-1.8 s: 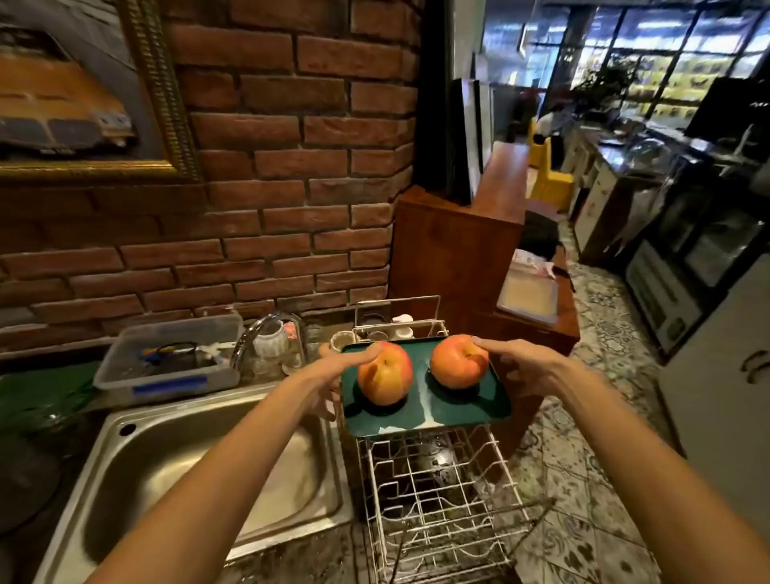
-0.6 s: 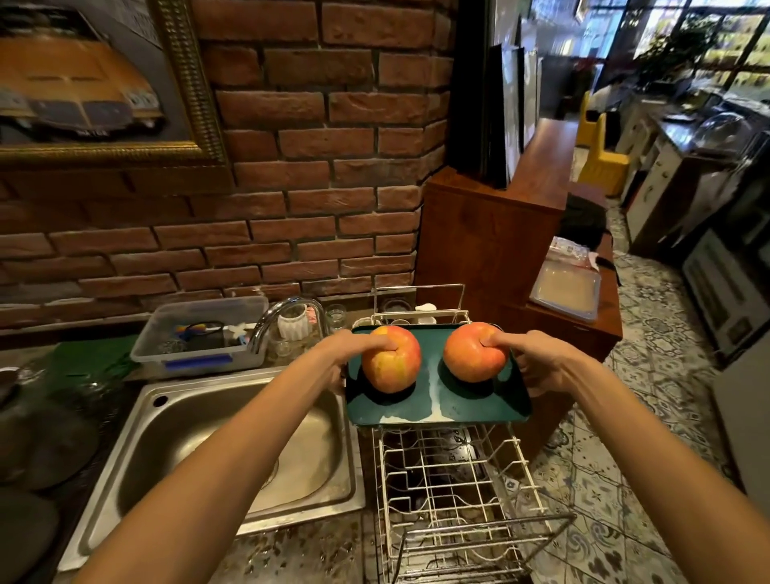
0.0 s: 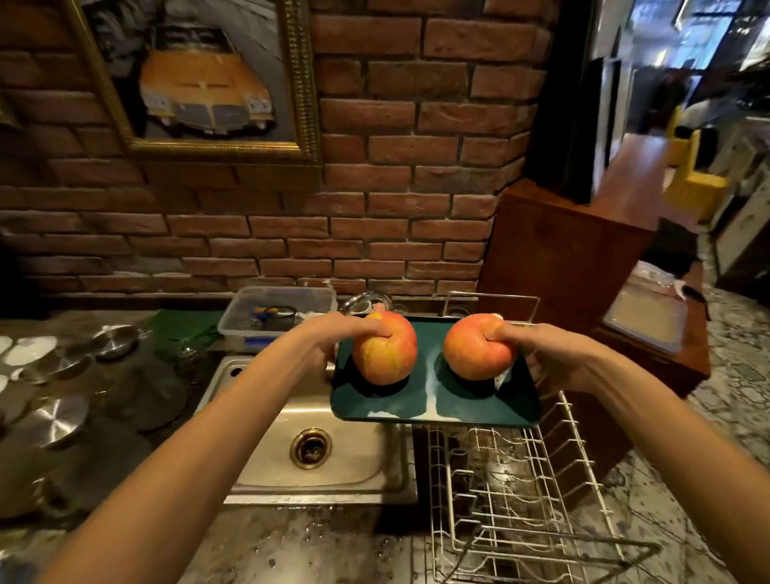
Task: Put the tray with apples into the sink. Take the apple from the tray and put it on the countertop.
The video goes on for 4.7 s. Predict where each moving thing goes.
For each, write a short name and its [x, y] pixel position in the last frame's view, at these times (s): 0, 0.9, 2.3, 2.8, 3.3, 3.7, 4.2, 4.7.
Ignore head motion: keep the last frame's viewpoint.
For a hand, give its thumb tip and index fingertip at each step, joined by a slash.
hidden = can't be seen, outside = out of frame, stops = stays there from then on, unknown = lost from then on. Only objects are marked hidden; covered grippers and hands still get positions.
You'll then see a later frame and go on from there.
dark green rectangular tray: [433, 373] [280, 428] [310, 445] stops
red and yellow apple: [385, 348] [227, 411] [281, 433] [281, 434] [282, 431] [280, 429] [252, 411] [124, 478]
red-orange apple: [478, 347] [334, 415] [344, 448] [342, 446] [339, 443] [337, 439] [333, 417] [243, 459]
left hand: [391, 335]/[355, 326] [233, 400]/[219, 392] [284, 431]/[273, 418] [282, 428]/[264, 410] [286, 453]/[284, 417] [286, 447]/[282, 414] [260, 434]/[253, 394] [146, 502]/[127, 453]
right hand: [485, 338]/[499, 337] [310, 399]/[354, 400] [334, 434]/[351, 430] [333, 427]/[353, 416] [317, 452]/[329, 412] [314, 444]/[327, 410] [306, 429]/[318, 390] [205, 492]/[210, 435]

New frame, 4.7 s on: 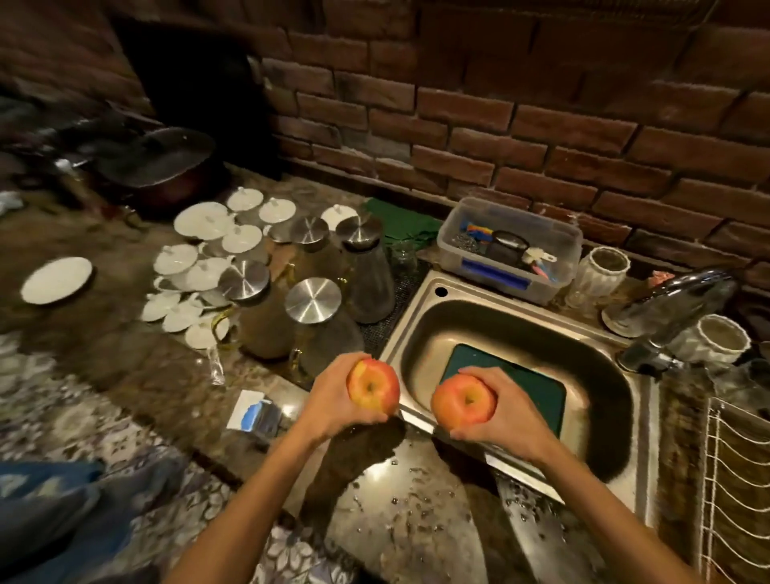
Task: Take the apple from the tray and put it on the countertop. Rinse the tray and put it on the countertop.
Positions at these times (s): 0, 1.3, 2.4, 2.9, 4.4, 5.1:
red and yellow apple: [373, 387] [295, 445] [303, 441] [303, 441] hidden hidden
red-orange apple: [463, 403] [376, 450] [364, 453] stops
left hand: [389, 420]/[369, 355] [314, 473]/[290, 415] [394, 368]/[390, 349] [466, 359]/[465, 336] [451, 363]/[444, 354] [447, 372]/[447, 373]
right hand: [451, 442]/[455, 376] [347, 485]/[356, 422] [469, 393]/[484, 351] [632, 389]/[643, 378] [678, 364]/[665, 367] [553, 413]/[559, 416]

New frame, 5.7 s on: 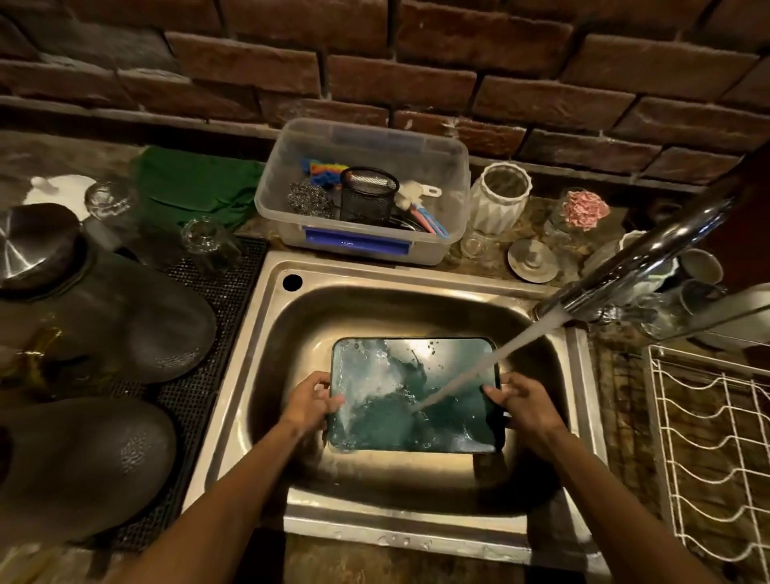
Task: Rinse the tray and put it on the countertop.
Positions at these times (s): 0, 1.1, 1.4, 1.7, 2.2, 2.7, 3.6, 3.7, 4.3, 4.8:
dark green rectangular tray: [415, 395] [409, 388] [415, 399] [400, 401] [402, 375] [418, 403] [415, 399] [418, 402] [394, 412] [406, 400]
left hand: [341, 402]/[337, 390] [318, 382]/[322, 366] [318, 398]/[326, 389] [309, 384]/[306, 383] [307, 366]/[314, 355] [321, 410]/[325, 403] [313, 404]/[317, 387] [314, 412]/[318, 394] [303, 389]/[298, 384] [312, 401]/[316, 393]
right hand: [487, 392]/[488, 389] [487, 390]/[485, 384] [505, 379]/[494, 389] [489, 398]/[480, 408] [496, 377]/[483, 375] [510, 378]/[504, 388] [511, 390]/[500, 394] [512, 387]/[504, 391] [489, 427]/[484, 432] [497, 396]/[494, 402]

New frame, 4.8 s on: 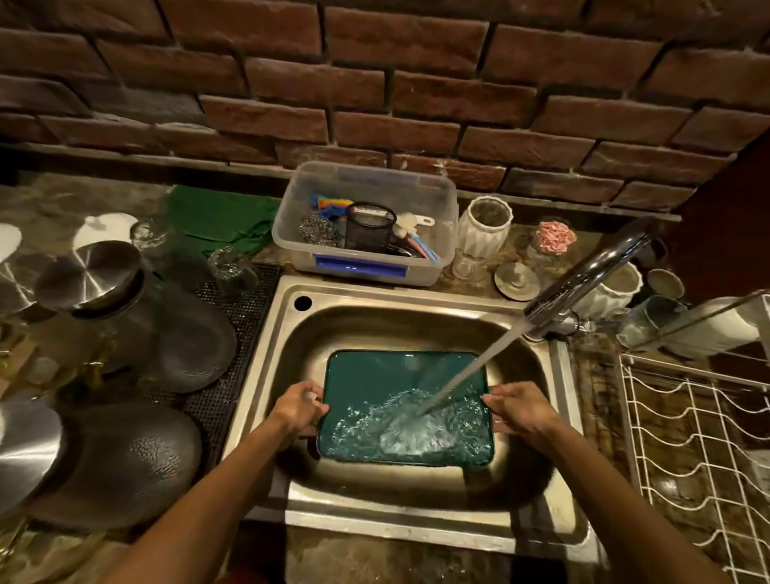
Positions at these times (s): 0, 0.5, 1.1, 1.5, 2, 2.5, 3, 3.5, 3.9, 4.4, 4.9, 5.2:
dark green rectangular tray: [405, 408] [395, 411] [400, 411] [399, 410] [399, 410] [399, 410] [401, 410] [405, 410] [410, 395] [414, 379] [427, 403] [447, 456]
left hand: [320, 410]/[324, 402] [322, 415]/[318, 406] [331, 411]/[332, 401] [321, 399]/[325, 391] [333, 400]/[320, 373] [330, 399]/[322, 387] [331, 411]/[332, 398] [330, 417]/[334, 412] [331, 407]/[333, 393] [324, 393]/[331, 373] [316, 420]/[321, 410] [315, 472]/[323, 472]
right hand: [487, 404]/[485, 409] [474, 414]/[472, 417] [469, 411]/[467, 412] [517, 386]/[518, 378] [576, 353]/[613, 319] [528, 384]/[532, 373] [472, 419]/[471, 429] [480, 421]/[479, 421] [491, 406]/[491, 396] [500, 390]/[503, 371] [531, 413]/[527, 399] [569, 475]/[557, 468]

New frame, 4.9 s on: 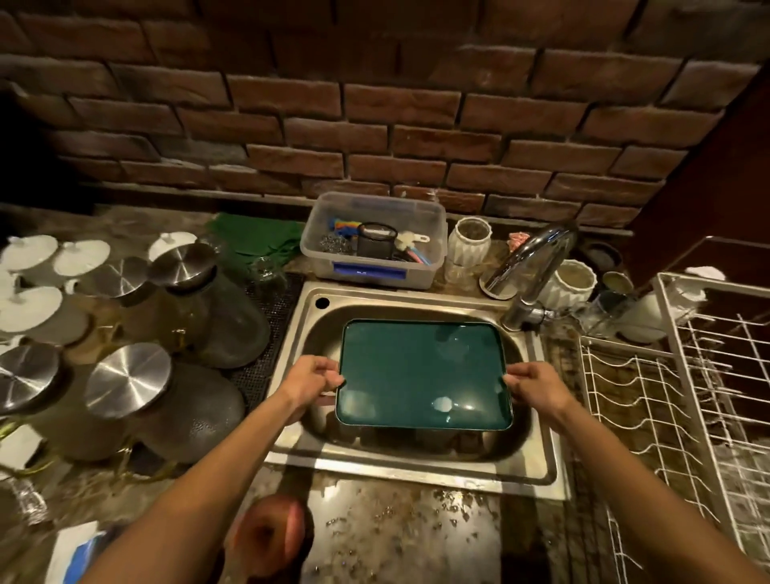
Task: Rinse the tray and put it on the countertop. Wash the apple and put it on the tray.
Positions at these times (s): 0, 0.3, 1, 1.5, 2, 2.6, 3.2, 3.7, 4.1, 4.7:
dark green rectangular tray: [423, 374] [437, 403] [461, 531] [455, 560] [452, 558] [456, 557] [456, 556] [448, 539] stops
red-orange apple: [269, 535] [269, 535] [269, 535] [269, 535] [269, 535] [269, 535] [271, 532] [273, 530] [275, 524] [287, 515]
left hand: [335, 384]/[340, 375] [336, 417]/[342, 414] [352, 538]/[362, 537] [343, 573]/[357, 582] [346, 567]/[354, 566] [343, 575]/[351, 567] [318, 525]/[322, 515] [279, 553]/[275, 493] [286, 550]/[265, 497] [306, 572]/[288, 494]
right hand: [507, 381]/[505, 372] [533, 418]/[525, 416] [576, 568]/[568, 570] outside outside outside [558, 562]/[562, 569] [528, 490]/[526, 469] [515, 467]/[511, 454] [512, 463]/[504, 454]

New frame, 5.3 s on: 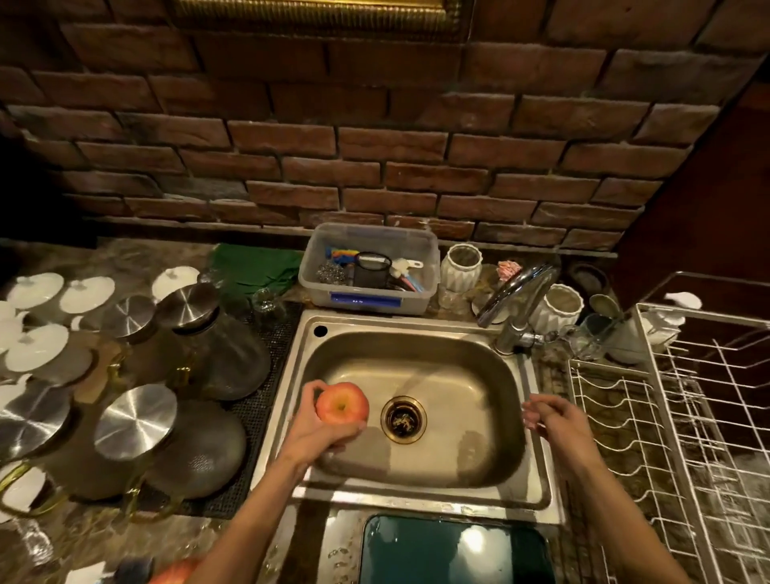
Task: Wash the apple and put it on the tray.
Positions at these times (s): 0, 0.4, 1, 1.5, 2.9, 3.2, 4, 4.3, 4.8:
red-orange apple: [343, 407] [375, 390] [389, 384] [395, 384] [438, 391] [439, 392] [437, 403] [442, 408] [444, 408]
left hand: [364, 431]/[333, 388] [399, 407]/[371, 370] [414, 397]/[386, 363] [418, 398]/[392, 361] [446, 374]/[436, 356] [437, 365]/[438, 361] [446, 385]/[434, 368] [430, 376]/[436, 373] [439, 384]/[435, 372]
right hand: [535, 410]/[529, 405] [541, 332]/[545, 332] [556, 336]/[546, 335] [551, 335]/[544, 333] [442, 368]/[439, 360] [436, 385]/[441, 365] [450, 375]/[441, 373] [444, 396]/[447, 379] [460, 387]/[449, 388]

